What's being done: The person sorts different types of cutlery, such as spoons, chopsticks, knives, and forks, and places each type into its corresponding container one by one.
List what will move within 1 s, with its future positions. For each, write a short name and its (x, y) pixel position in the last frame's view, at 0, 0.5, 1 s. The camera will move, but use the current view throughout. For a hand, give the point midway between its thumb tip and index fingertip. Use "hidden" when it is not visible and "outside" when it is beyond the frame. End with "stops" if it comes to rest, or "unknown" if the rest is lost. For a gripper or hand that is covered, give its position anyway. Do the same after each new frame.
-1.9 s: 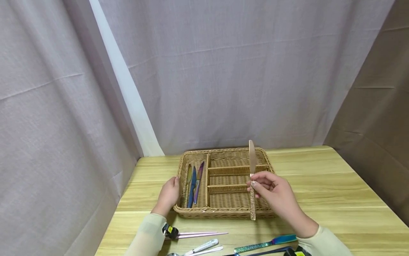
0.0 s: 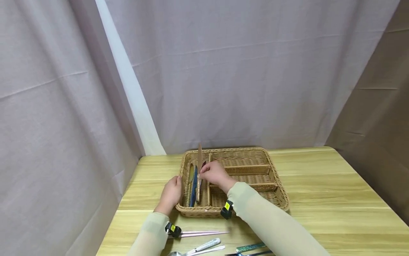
rose-gold table knife: (199, 173) (195, 177) (196, 181)

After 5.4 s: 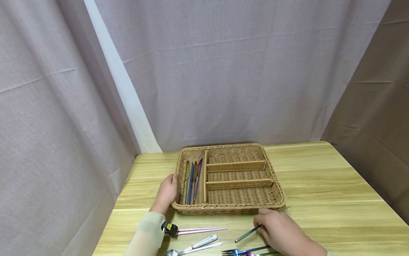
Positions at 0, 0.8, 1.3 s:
iridescent knife with patterned handle: (259, 226) (262, 199) (255, 172)
right hand: (262, 229) (265, 203) (260, 180)

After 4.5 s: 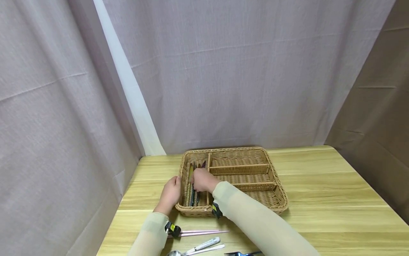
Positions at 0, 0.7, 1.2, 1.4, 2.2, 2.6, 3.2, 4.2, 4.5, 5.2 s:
blue fork: (254, 253) (254, 253) (254, 253) (254, 253) (254, 253) (254, 253) (259, 252) (259, 253) (261, 246) (253, 195)
right hand: (204, 185) (202, 182) (227, 184) (238, 188) (259, 217) (272, 247) (273, 254) (277, 252) (278, 245) (270, 196)

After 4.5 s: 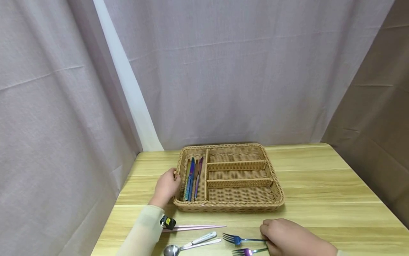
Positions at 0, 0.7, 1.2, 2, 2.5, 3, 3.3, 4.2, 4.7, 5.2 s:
blue fork: (257, 240) (251, 191) (246, 190) (244, 192) stops
purple-green iridescent fork: (263, 250) (263, 250) (263, 250) (263, 250) (263, 250) (263, 250) (263, 250) (265, 251) (267, 251) (264, 210)
right hand: (273, 239) (267, 191) (258, 188) (256, 188) (257, 192) (262, 196) (267, 210) (272, 247) (275, 245) (272, 208)

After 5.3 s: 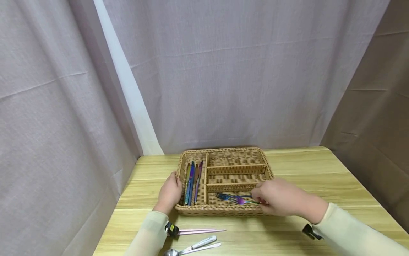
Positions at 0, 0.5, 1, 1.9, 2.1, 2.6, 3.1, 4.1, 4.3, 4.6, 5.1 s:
purple-green iridescent fork: (258, 203) (247, 193) (244, 197) (242, 201) stops
right hand: (269, 203) (257, 191) (253, 195) (252, 197) (251, 196) (247, 199) (246, 202) (274, 169) stops

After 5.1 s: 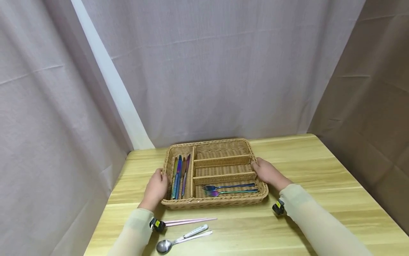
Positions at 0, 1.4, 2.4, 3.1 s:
spoon with white patterned handle: (183, 237) (185, 236) (194, 221) hidden
left hand: (171, 168) (188, 237) (199, 219) unknown

